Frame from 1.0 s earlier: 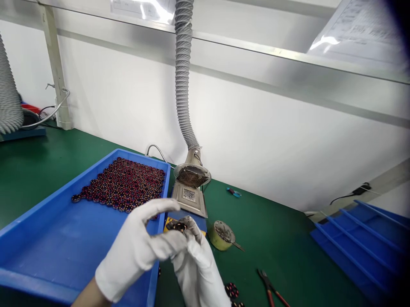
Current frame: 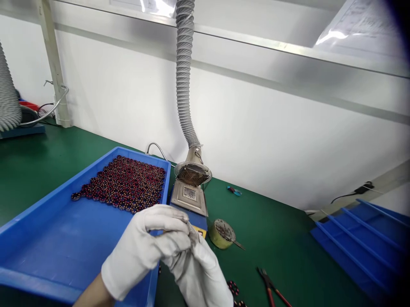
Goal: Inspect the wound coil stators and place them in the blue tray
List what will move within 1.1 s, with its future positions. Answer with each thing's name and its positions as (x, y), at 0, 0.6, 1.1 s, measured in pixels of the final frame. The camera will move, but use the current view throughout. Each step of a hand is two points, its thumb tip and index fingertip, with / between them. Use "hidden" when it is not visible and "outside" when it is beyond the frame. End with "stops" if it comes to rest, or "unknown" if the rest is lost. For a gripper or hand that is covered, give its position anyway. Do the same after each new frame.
wound coil stator: (189, 238) (187, 247) (188, 242)
left hand: (186, 238)/(190, 235) (181, 242)/(184, 246) (176, 236)/(186, 241)
right hand: (192, 239)/(184, 222) (193, 236)/(185, 225) (194, 221)/(192, 225)

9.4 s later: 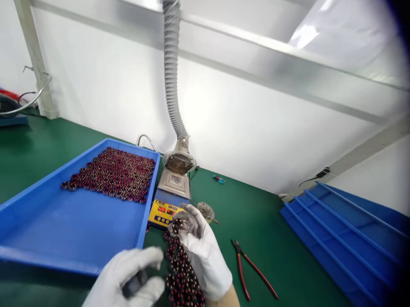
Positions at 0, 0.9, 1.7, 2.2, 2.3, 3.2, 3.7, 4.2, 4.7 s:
wound coil stator: (179, 226) (176, 213) (180, 215) (175, 216) (176, 213) (180, 211) (172, 224) (171, 224) (176, 212)
left hand: (157, 263)/(161, 238) (172, 214)/(179, 205) (171, 213)/(182, 204) (161, 201)/(165, 201) (167, 214)/(173, 200) (161, 208)/(165, 195) (162, 206)/(163, 209) (151, 212)/(159, 212) (157, 209)/(162, 204)
right hand: (175, 229)/(180, 214) (179, 218)/(178, 204) (184, 217)/(184, 203) (179, 212)/(173, 205) (181, 215)/(174, 205) (186, 212)/(175, 205) (178, 212)/(173, 207) (175, 206)/(171, 210) (173, 214)/(184, 215)

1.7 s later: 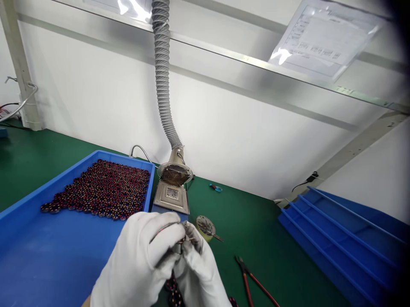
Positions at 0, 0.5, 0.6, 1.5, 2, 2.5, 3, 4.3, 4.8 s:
wound coil stator: (180, 244) (174, 243) (176, 241) (179, 237) (172, 256) (170, 257) (175, 238) (167, 246) (170, 245)
left hand: (170, 243)/(183, 231) (158, 230)/(162, 230) (165, 244)/(172, 227) (158, 238)/(163, 222) (159, 236)/(160, 241) (146, 246)/(156, 246) (153, 241)/(159, 235) (154, 225)/(160, 226) (163, 220)/(161, 209)
right hand: (185, 245)/(184, 226) (178, 238)/(171, 229) (181, 241)/(173, 228) (186, 238)/(174, 230) (178, 237)/(171, 231) (173, 230)/(169, 234) (172, 241)/(184, 242) (165, 252)/(171, 257) (166, 250)/(174, 258)

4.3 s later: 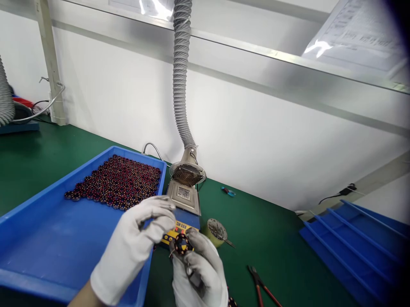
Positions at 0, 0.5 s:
left hand: (171, 222)/(177, 224) (180, 218)/(177, 207)

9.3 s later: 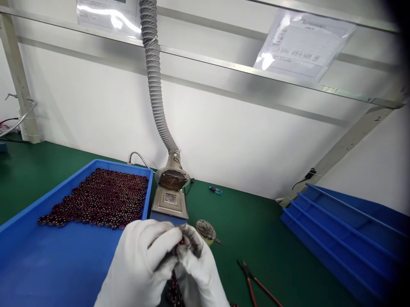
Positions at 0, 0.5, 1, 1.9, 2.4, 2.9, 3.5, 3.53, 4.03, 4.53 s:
wound coil stator with red wire: (181, 243) (178, 244) (171, 245) (174, 250) (174, 256) (175, 260) (175, 258) (177, 259) (178, 256) (179, 252)
left hand: (168, 246)/(180, 232) (162, 244)/(167, 227) (170, 248)/(176, 238) (155, 244)/(161, 227) (150, 228)/(155, 232) (150, 239)/(154, 236) (158, 255)/(166, 242) (161, 261)/(171, 248) (180, 248)/(186, 235) (169, 238)/(167, 239)
right hand: (178, 243)/(181, 230) (184, 246)/(177, 231) (176, 249)/(173, 231) (184, 250)/(176, 239) (180, 252)/(174, 241) (180, 239)/(173, 240) (183, 252)/(176, 241) (183, 253)/(176, 241) (165, 262)/(170, 263) (171, 258)/(185, 263)

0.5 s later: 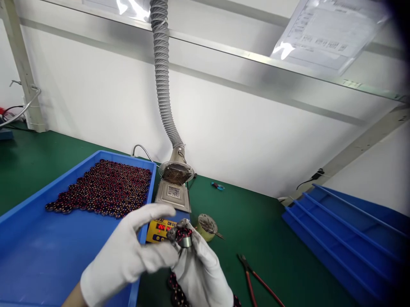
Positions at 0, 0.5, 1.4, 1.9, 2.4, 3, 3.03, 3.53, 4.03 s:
wound coil stator with red wire: (184, 236) (178, 237) (180, 242) (179, 247) (181, 251) (181, 250) (183, 251) (184, 248) (185, 244)
left hand: (169, 236)/(174, 220) (177, 240)/(184, 231) (162, 235)/(169, 220) (157, 220)/(162, 225) (158, 230)/(162, 228) (165, 246)/(174, 235) (168, 252)/(179, 240) (188, 241)/(193, 229) (176, 231)/(175, 231)
right hand: (190, 239)/(183, 224) (183, 241)/(179, 224) (190, 243)/(182, 232) (186, 244)/(179, 233) (186, 232)/(178, 232) (188, 244)/(181, 234) (188, 245)/(181, 233) (171, 253)/(177, 255) (177, 249)/(192, 255)

